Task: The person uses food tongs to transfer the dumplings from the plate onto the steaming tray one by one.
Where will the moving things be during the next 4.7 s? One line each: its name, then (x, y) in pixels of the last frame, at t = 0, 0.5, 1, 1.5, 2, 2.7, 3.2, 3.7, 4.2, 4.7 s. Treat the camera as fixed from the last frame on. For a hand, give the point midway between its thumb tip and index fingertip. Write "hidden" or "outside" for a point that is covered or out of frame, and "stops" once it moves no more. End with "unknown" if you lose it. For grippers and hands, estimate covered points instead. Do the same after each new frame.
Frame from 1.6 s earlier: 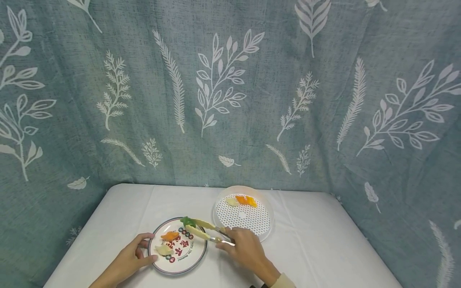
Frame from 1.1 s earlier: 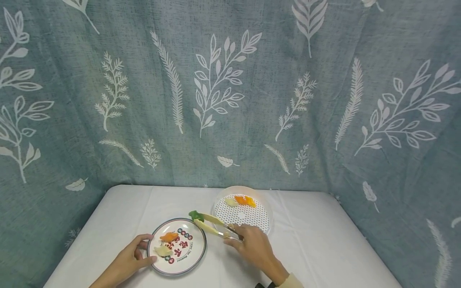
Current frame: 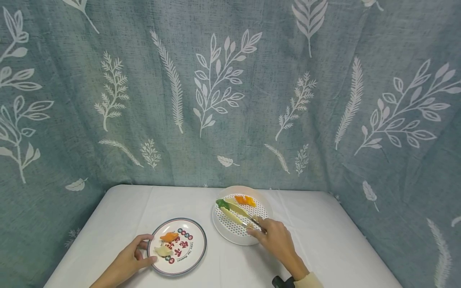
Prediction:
metal tongs with pale yellow tips: (244, 219) (247, 219) (247, 218) (247, 218) (247, 218) (244, 216) (233, 221) (218, 231) (208, 238) (202, 242)
right hand: (256, 221) (258, 219) (257, 218) (256, 218) (256, 217) (252, 216) (243, 221) (230, 230) (221, 238) (214, 243)

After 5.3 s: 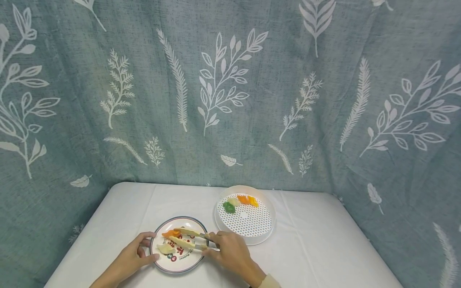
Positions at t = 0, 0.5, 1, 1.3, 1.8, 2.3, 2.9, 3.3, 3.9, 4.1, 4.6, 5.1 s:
metal tongs with pale yellow tips: (200, 242) (202, 239) (217, 231) (232, 229) (256, 227) (268, 223) (267, 220) (267, 220) (266, 218) (261, 219) (242, 227) (222, 236)
orange dumpling: (171, 234) (173, 230) (190, 219) (206, 214) (232, 210) (246, 208) (247, 207) (248, 210) stops
right hand: (210, 241) (213, 238) (230, 231) (243, 229) (265, 227) (279, 225) (277, 221) (278, 223) (277, 220) (271, 220) (253, 227) (235, 235)

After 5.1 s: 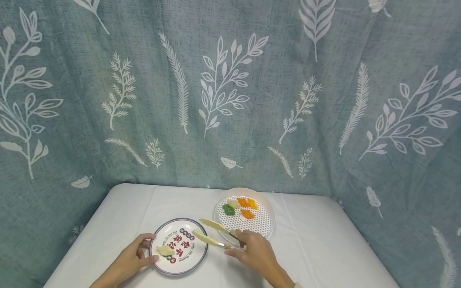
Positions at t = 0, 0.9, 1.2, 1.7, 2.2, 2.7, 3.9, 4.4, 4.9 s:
metal tongs with pale yellow tips: (222, 238) (201, 251) (200, 252) (197, 256) (195, 257) (195, 257) (217, 238) (237, 233) (258, 230)
cream white dumpling: (165, 250) (165, 250) (165, 250) (165, 250) (164, 250) (165, 249) (190, 225) (210, 218) (234, 214)
right hand: (235, 237) (214, 253) (212, 254) (208, 254) (205, 254) (204, 254) (228, 238) (246, 234) (267, 232)

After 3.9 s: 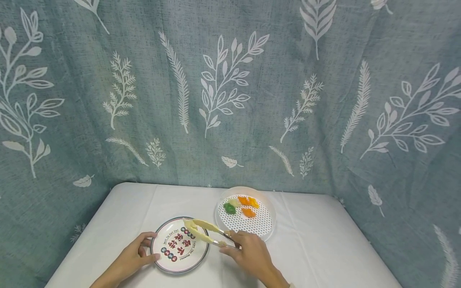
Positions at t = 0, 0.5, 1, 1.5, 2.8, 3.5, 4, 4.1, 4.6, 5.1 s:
metal tongs with pale yellow tips: (218, 237) (237, 232) (258, 229) (265, 229) (262, 227) (261, 226) (246, 235) (241, 239) (221, 251) (217, 252)
cream white dumpling: (191, 224) (211, 217) (234, 213) (243, 214) (242, 217) stops
right hand: (229, 237) (247, 233) (268, 231) (276, 230) (273, 229) (273, 236) (255, 235) (250, 238) (233, 251) (229, 256)

